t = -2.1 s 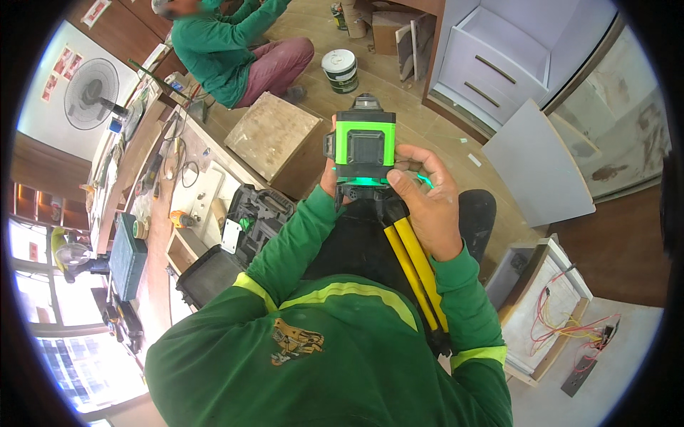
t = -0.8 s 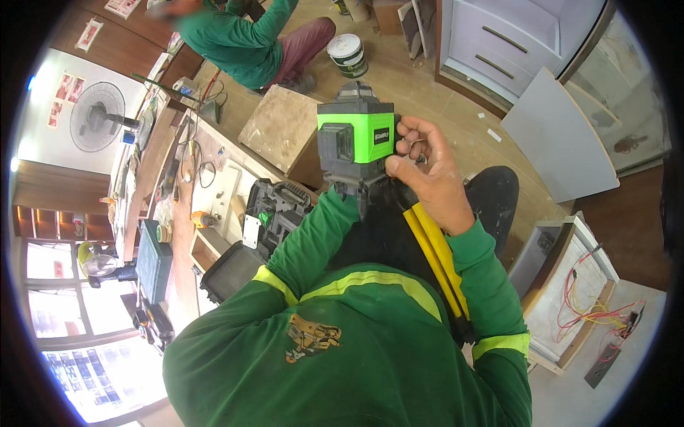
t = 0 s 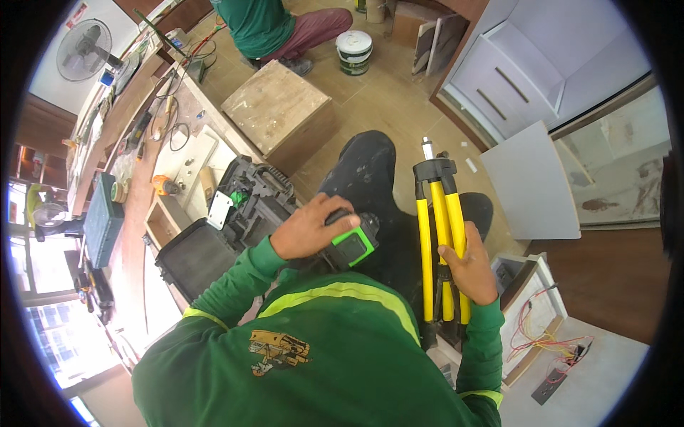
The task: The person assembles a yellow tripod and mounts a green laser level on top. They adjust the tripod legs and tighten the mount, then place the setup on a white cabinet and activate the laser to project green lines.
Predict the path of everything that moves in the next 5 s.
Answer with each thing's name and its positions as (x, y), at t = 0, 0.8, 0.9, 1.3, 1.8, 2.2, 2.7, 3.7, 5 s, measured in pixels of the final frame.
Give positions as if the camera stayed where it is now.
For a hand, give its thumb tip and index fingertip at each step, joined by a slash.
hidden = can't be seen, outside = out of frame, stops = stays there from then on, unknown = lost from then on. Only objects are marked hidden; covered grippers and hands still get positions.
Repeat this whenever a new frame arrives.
green and black laser level: (348, 241) (376, 236) stops
yellow tripod: (441, 224) (436, 217) (445, 221) (456, 221) (447, 233) (443, 230) (447, 212) (453, 216) (460, 208)
left hand: (352, 220)/(348, 212) (436, 189)/(443, 177) (439, 205)/(451, 186) (437, 216)/(456, 190) (425, 238)/(451, 167) (408, 238)/(441, 150) (451, 247)/(443, 178) (452, 247)/(463, 202) (463, 242)/(473, 208)
right hand: (444, 249)/(455, 230) (443, 255)/(459, 234) (480, 227)/(489, 208) (464, 151)/(458, 148) (483, 212)/(484, 200) (491, 186)/(496, 159) (438, 204)/(474, 169) (508, 199)/(490, 204) (490, 198)/(501, 169)

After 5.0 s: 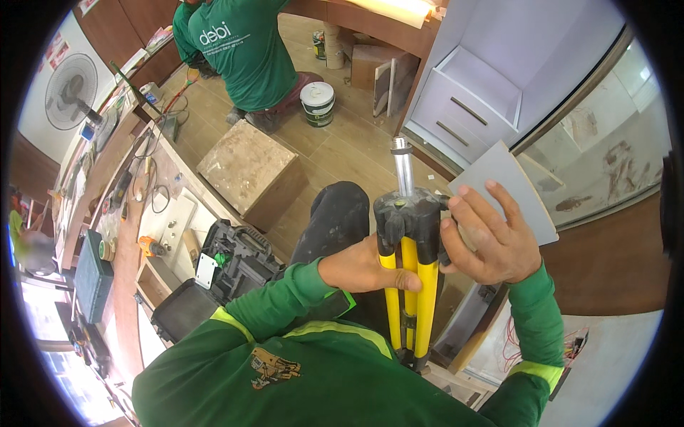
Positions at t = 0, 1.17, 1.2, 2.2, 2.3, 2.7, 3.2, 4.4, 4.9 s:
green and black laser level: (333, 305) (333, 305) (333, 305) (333, 305) (333, 305) (333, 305) (333, 305) (333, 281) (323, 288)
yellow tripod: (409, 262) (437, 284) (440, 278) (438, 213) (434, 208) (437, 215) (430, 202) (469, 254) (443, 283)
left hand: (423, 285)/(433, 251) (445, 313)/(453, 243) (449, 311)/(459, 239) (440, 238)/(455, 191) (437, 231)/(451, 187) (443, 236)/(450, 172) (444, 216)/(445, 175) (340, 302)/(334, 247) (326, 281)/(319, 262)
right hand: (442, 245)/(446, 219) (492, 246)/(491, 234) (502, 256)/(502, 214) (530, 179)/(517, 159) (493, 206)/(510, 165) (495, 194)/(469, 212) (502, 237)/(498, 206) (452, 270)/(467, 239) (433, 299)/(446, 270)

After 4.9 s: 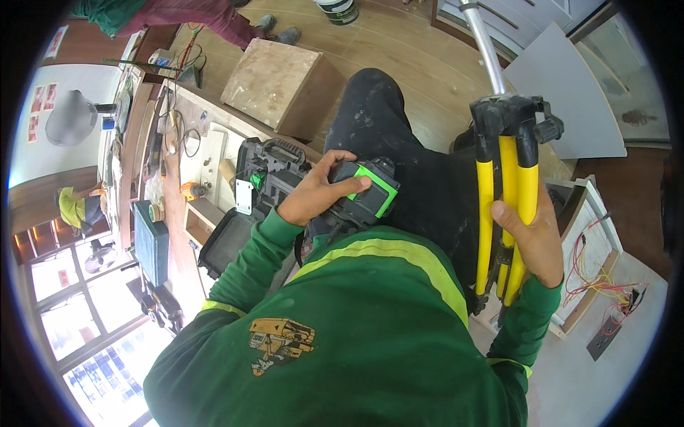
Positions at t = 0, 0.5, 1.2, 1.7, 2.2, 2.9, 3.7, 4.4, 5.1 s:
green and black laser level: (364, 192) (308, 139) (265, 19) (274, 26) (271, 22) (289, 11) (313, 23) (336, 27) (346, 32)
yellow tripod: (507, 181) (480, 203) (420, 192) (416, 181) (417, 179) (425, 184) (438, 187) (449, 173) (445, 180)
left hand: (365, 183)/(356, 161) (270, 130)/(299, 118) (219, 33)/(258, 4) (215, 59)/(269, 14) (262, 50)/(273, 21) (277, 38)/(290, 14) (324, 43)/(319, 20) (356, 38)/(330, 19) (362, 44)/(347, 26)
right hand: (494, 205)/(510, 165) (466, 234)/(486, 189) (409, 225)/(446, 173) (405, 215)/(446, 165) (408, 211)/(447, 160) (431, 179)/(440, 174) (451, 148)/(417, 162) (466, 165)/(449, 154) (454, 177)/(454, 160)

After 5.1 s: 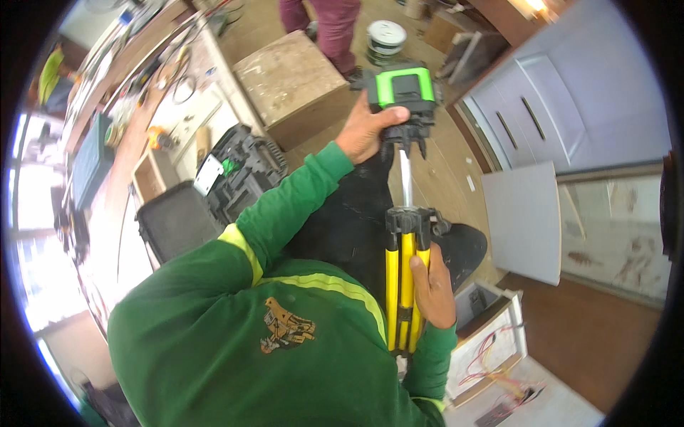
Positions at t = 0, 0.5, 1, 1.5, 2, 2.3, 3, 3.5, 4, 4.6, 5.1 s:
green and black laser level: (402, 96) (397, 87) (402, 92) (407, 110) (404, 18) outside outside outside outside hidden hidden
yellow tripod: (408, 256) (412, 252) (416, 251) (419, 257) (427, 240) (393, 197) (356, 177) (368, 167) (372, 177) (385, 207) (456, 271)
left hand: (406, 114)/(399, 85) (397, 104)/(394, 79) (403, 106)/(402, 82) (414, 125)/(404, 103) (408, 31)/(403, 7) outside outside outside outside outside unknown
right hand: (416, 257)/(419, 241) (434, 224)/(420, 214) (434, 225)/(411, 229) (395, 287)/(444, 254) (423, 274)/(431, 234) (437, 222)/(382, 202) (366, 214)/(395, 153) (403, 168)/(375, 139) (424, 155)/(364, 145) (389, 230)/(411, 151) unknown

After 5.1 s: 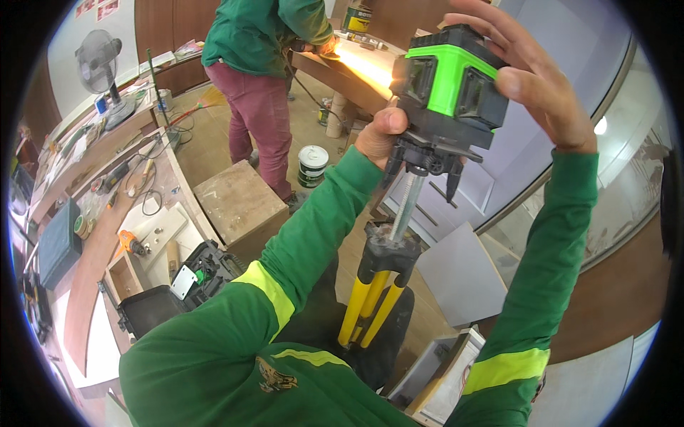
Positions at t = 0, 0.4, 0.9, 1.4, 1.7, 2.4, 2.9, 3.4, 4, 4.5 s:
green and black laser level: (450, 91) (496, 117) (512, 132) (522, 135) (537, 145) (553, 162) (550, 162) (558, 173) (549, 166) (539, 158)
yellow tripod: (378, 280) (399, 285) (416, 285) (417, 283) (434, 286) (431, 294) (429, 299) (437, 304) (435, 296) (441, 303)
left hand: (394, 115)/(447, 93) (431, 118)/(473, 118) (452, 150)/(490, 163) (465, 148)/(504, 168) (479, 239)/(488, 232) (486, 219)/(487, 198) (488, 198)/(485, 188) (485, 172)/(514, 208) (464, 152)/(514, 200) (480, 182)/(505, 191)
right hand: (500, 93)/(464, 1) (520, 131)/(490, 65) (509, 106)/(514, 93) (552, 127)/(512, 86) (542, 114)/(522, 97) (553, 107)/(538, 111) (544, 106)/(547, 133) (574, 90)/(541, 97) (569, 122)/(539, 107) (579, 130)/(553, 118)

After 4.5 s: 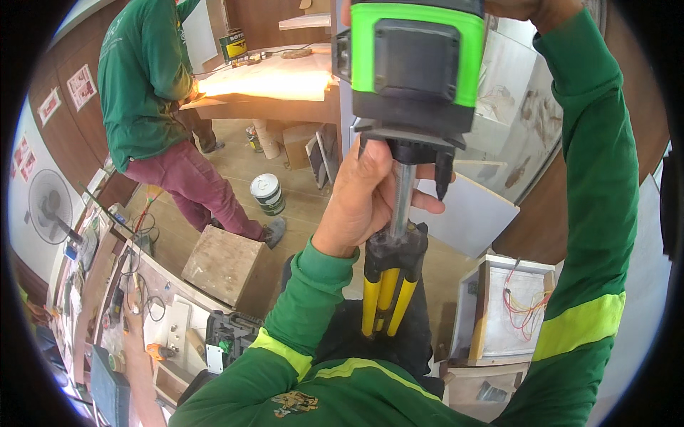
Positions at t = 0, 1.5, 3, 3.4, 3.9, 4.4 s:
green and black laser level: (411, 62) (432, 99) (419, 67) stops
yellow tripod: (390, 278) (398, 287) (369, 314) (371, 298) (374, 298) (373, 309)
left hand: (359, 132)/(416, 117) (347, 123)/(428, 122) (344, 143)/(399, 132) (348, 138)/(383, 119) (364, 137)/(393, 136) (359, 147)/(404, 148)
right hand: outside/(404, 11) outside/(417, 15) outside/(356, 9) outside/(401, 17) (362, 0)/(372, 13) outside/(371, 17)

